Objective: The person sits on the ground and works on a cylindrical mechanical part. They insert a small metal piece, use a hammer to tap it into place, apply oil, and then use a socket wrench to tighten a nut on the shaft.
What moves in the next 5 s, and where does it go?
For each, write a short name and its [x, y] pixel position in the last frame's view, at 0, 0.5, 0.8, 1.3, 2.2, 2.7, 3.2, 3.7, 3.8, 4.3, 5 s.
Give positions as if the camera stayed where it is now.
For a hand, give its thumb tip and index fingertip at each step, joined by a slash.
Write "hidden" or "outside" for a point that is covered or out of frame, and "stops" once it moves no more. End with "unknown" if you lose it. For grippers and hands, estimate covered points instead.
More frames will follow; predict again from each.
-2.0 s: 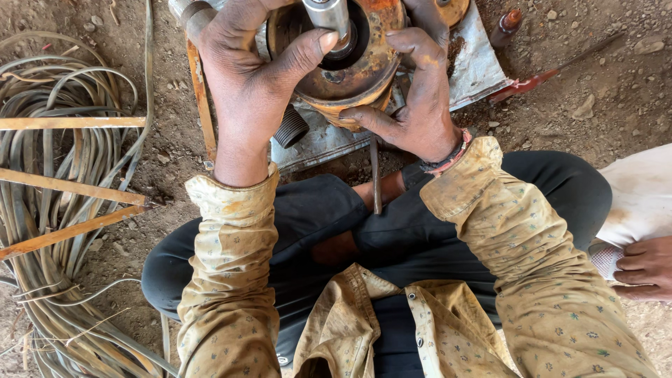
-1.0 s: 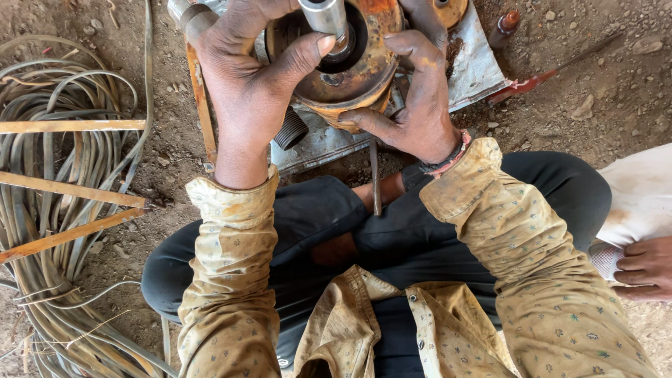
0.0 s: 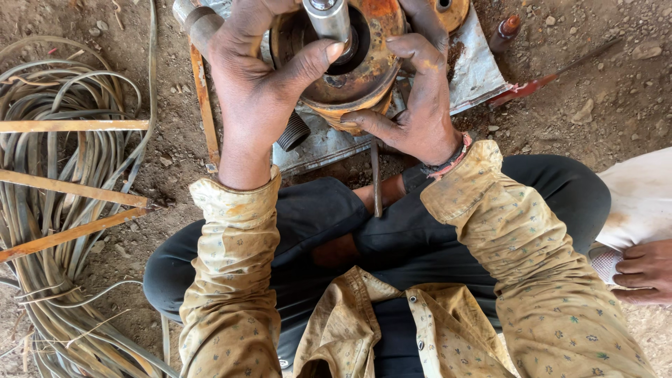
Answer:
rusty orange cylinder with steel shaft: [340, 60] [351, 49] [353, 48] [338, 49] [339, 48] [335, 51] [345, 54] stops
left hand: [339, 57]/[310, 13] [343, 37]/outside [341, 41]/outside [335, 40]/[306, 2] [331, 41]/outside [267, 19]/outside [225, 22]/outside outside outside outside outside
right hand: [346, 122]/[394, 45] [351, 105]/[399, 35] [350, 105]/[397, 32] [343, 120]/[395, 31] [340, 119]/[387, 35] [341, 122]/[386, 37] [374, 108]/[435, 25] [397, 133]/[412, 111] [378, 154]/[394, 130] [366, 171]/[375, 137] [435, 102]/[476, 72]

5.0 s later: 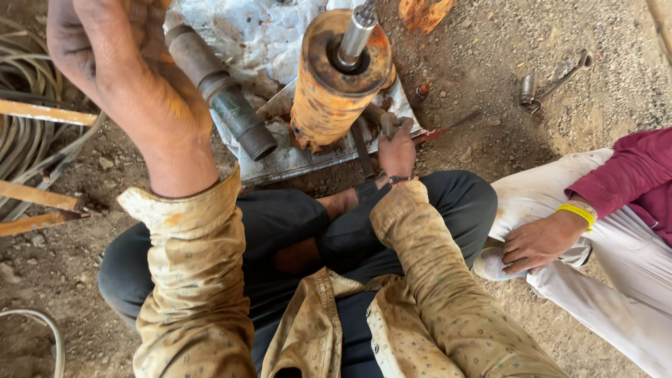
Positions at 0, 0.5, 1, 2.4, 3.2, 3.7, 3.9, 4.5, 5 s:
rusty orange cylinder with steel shaft: [337, 77] [337, 77] [327, 89] [333, 87] [334, 86] [337, 88] [342, 88] [341, 90] [347, 90]
left hand: [91, 0]/[123, 31] [266, 10]/outside [358, 50]/[342, 30] [370, 45]/[359, 23] [373, 43]/[360, 21] [373, 46]/[364, 19] [369, 46]/[365, 21] [377, 33]/[371, 18] [384, 30]/[379, 13]
right hand: [383, 131]/[409, 114] [372, 132]/[393, 111] [356, 124]/[376, 110] [339, 120]/[362, 98] [339, 119]/[365, 93] [352, 117]/[382, 89] [358, 118]/[384, 90] [344, 114]/[377, 89] [337, 113]/[366, 84]

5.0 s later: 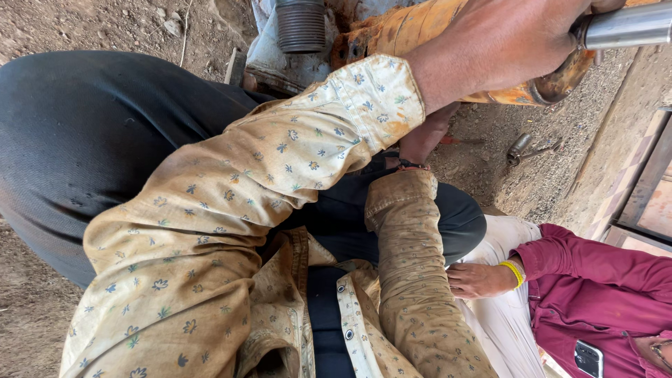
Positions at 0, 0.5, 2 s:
left hand: [586, 34]/[608, 10] [581, 36]/[588, 16] unknown
right hand: [419, 70]/[469, 62] [420, 76]/[472, 70] [435, 97]/[472, 88]

